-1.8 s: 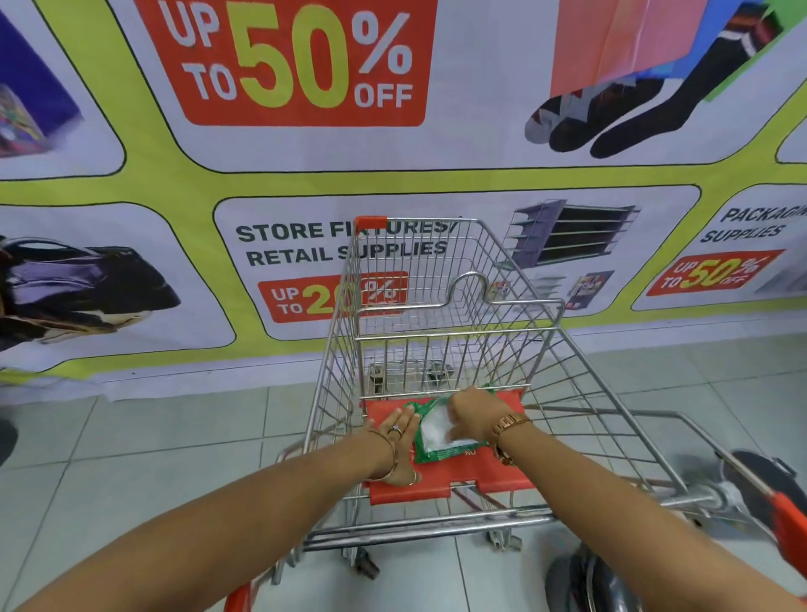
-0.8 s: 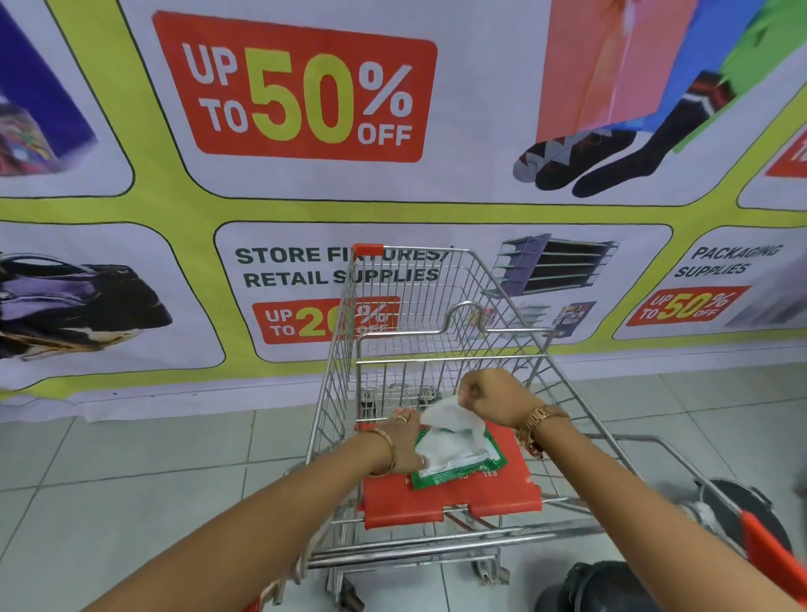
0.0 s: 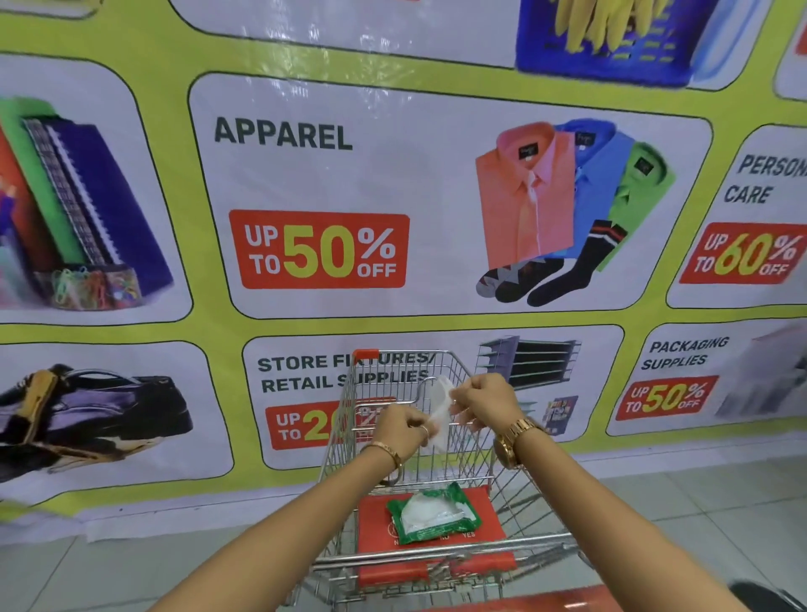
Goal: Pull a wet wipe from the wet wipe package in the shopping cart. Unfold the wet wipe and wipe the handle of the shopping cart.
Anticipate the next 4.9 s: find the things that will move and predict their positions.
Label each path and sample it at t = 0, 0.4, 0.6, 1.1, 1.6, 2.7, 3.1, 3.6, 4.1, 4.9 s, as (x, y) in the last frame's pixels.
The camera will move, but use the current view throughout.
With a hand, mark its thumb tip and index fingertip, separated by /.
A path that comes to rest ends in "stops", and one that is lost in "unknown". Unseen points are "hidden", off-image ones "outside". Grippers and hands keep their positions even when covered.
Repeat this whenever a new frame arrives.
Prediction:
white wet wipe: (439, 406) (446, 454) (444, 466) (418, 465) (403, 465) (442, 534) (455, 610) outside outside outside
left hand: (432, 425)/(431, 433) (426, 447)/(423, 444) (428, 463)/(423, 460) (393, 468)/(392, 469) (366, 458)/(363, 462) (347, 507)/(356, 514) (353, 567)/(363, 585) (348, 588)/(358, 586) (324, 561)/(326, 533) (318, 562)/(307, 522)
right hand: (455, 393)/(457, 403) (472, 427)/(476, 439) (470, 443)/(473, 451) (443, 447)/(443, 443) (436, 445)/(448, 454) (489, 537)/(506, 535) (516, 586)/(520, 589) (547, 563)/(536, 570) (486, 564)/(475, 556) (401, 597)/outside

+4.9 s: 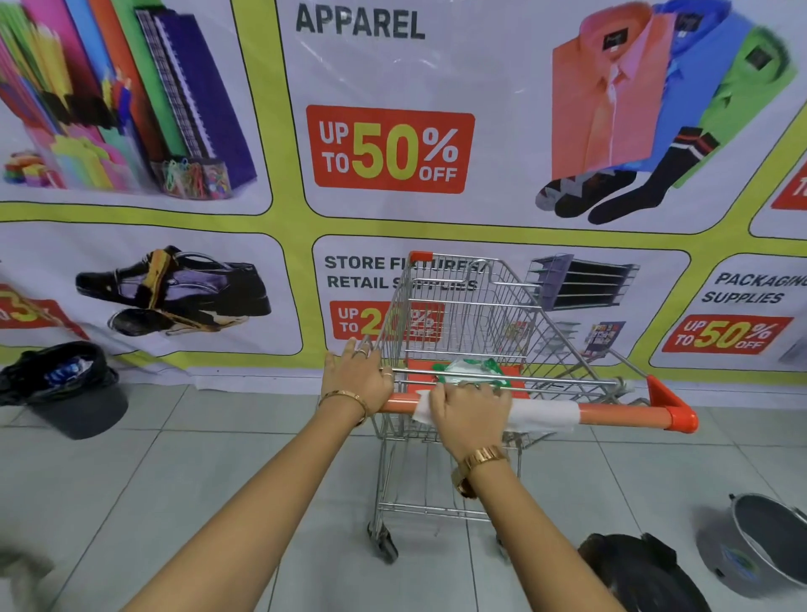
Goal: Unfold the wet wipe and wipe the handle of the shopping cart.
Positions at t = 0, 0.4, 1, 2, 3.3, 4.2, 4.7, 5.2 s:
white wet wipe: (511, 414) (526, 416) (522, 416) (545, 418) (559, 416) (660, 422) (646, 419) (621, 425)
left hand: (385, 364)/(376, 344) (393, 367)/(383, 344) (392, 369)/(383, 342) (388, 367)/(381, 340) (428, 363)/(408, 323) (437, 372)/(418, 339) stops
right hand: (446, 385)/(452, 413) (453, 383)/(460, 408) (455, 390)/(460, 409) (467, 389)/(475, 415) (489, 409)/(490, 395) (603, 415)/(597, 409) (592, 415)/(585, 418) (565, 420)/(564, 408)

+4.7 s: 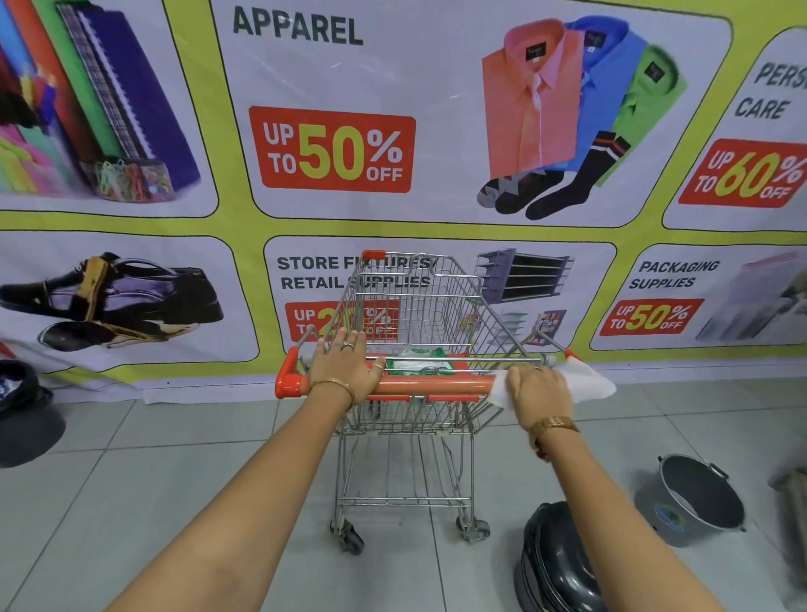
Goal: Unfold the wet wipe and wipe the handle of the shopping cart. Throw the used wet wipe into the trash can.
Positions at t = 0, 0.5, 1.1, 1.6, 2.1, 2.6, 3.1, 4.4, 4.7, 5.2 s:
white wet wipe: (562, 381) (543, 388) (517, 388) (562, 390) (535, 389) (481, 384) (474, 316) outside (802, 526) (656, 538)
left hand: (379, 354)/(361, 328) (379, 355)/(360, 330) (377, 354)/(360, 332) (376, 353)/(359, 333) (377, 357)/(361, 334) (380, 349)/(366, 331) (456, 282)/(466, 310) (773, 490)/(767, 493) (735, 486)/(728, 487) (629, 514)/(626, 511)
right hand: (518, 382)/(514, 385) (496, 389)/(496, 379) (461, 371)/(463, 372) (517, 383)/(517, 376) (486, 381)/(486, 378) (422, 366)/(429, 382) (528, 266)/(514, 260) outside outside (704, 580)/(707, 572)

